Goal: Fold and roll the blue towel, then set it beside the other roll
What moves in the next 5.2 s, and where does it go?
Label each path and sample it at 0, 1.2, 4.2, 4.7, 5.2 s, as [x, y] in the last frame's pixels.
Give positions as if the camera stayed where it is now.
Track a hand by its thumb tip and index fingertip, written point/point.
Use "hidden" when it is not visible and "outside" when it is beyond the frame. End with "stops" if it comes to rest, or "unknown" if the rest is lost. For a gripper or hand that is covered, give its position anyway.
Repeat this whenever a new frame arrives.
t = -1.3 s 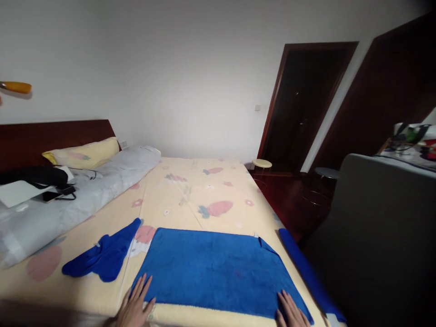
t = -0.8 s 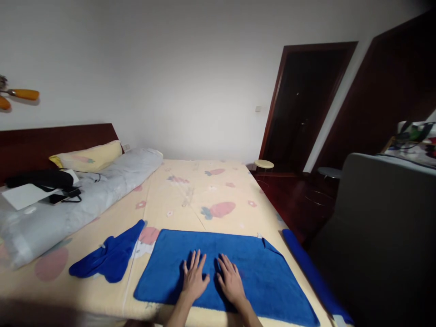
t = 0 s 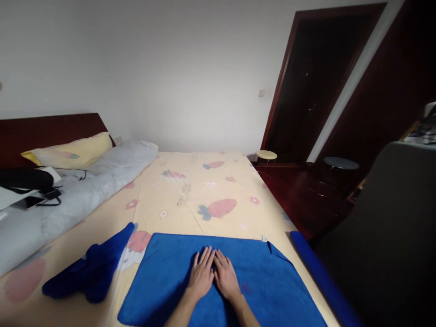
blue towel: [218, 275] [219, 271] [218, 268] [212, 263] [215, 264]
left hand: [209, 269]/[213, 251] [202, 253]/[203, 239] [216, 240]/[217, 236] [215, 238]/[218, 238] [218, 229]/[215, 230]
right hand: [216, 269]/[212, 254] [230, 258]/[227, 244] [207, 273]/[208, 262] unknown

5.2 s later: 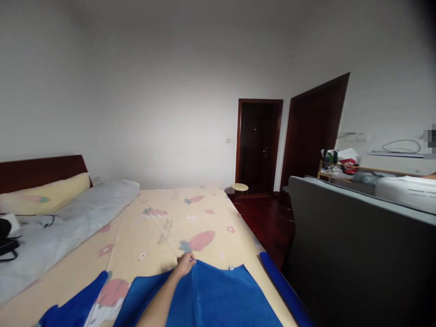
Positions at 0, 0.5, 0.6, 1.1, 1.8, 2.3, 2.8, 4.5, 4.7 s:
blue towel: [196, 300] [197, 305] [203, 291] [190, 284] [187, 278] [190, 275] [187, 265] [197, 318] [196, 316]
left hand: [197, 259]/[194, 261] [182, 232]/[180, 232] [176, 230]/[174, 230] [146, 228]/[148, 228] [142, 236]/[144, 232] [142, 234]/[143, 238] [152, 222]/[150, 227] outside outside

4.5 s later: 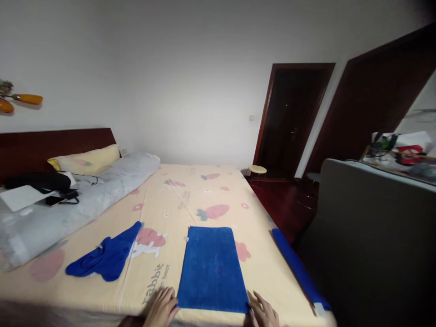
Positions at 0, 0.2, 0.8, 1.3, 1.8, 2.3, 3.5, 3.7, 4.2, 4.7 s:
left hand: [174, 305]/[177, 309] [189, 297]/[196, 291] [174, 304]/[179, 300] [197, 306]/[203, 294] [196, 292]/[203, 283] [174, 297]/[183, 287] [208, 277]/[212, 263] [187, 281]/[194, 267] [210, 275]/[213, 254] [194, 267]/[202, 249]
right hand: [252, 312]/[248, 302] [232, 300]/[227, 294] [247, 311]/[242, 304] [227, 308]/[215, 293] [227, 291]/[219, 282] [249, 308]/[238, 287] [214, 279]/[211, 263] [235, 280]/[232, 267] [216, 271]/[211, 255] [223, 254]/[218, 245]

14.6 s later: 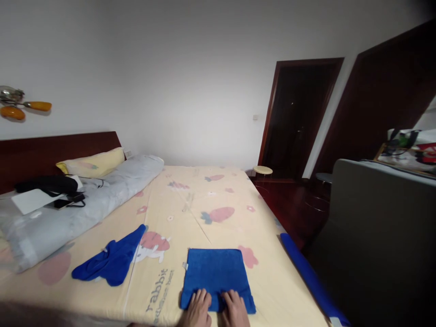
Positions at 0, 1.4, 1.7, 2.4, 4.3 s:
blue towel: [217, 279] [216, 279] [215, 280] [214, 283] [212, 293]
left hand: [205, 317]/[210, 299] [178, 309]/[187, 302] unknown

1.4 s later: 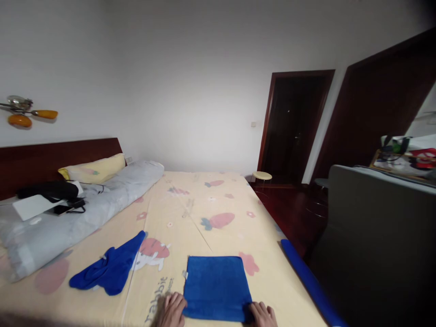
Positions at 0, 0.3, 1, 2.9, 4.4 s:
blue towel: [217, 288] [216, 289] [215, 292] [213, 303] [211, 306]

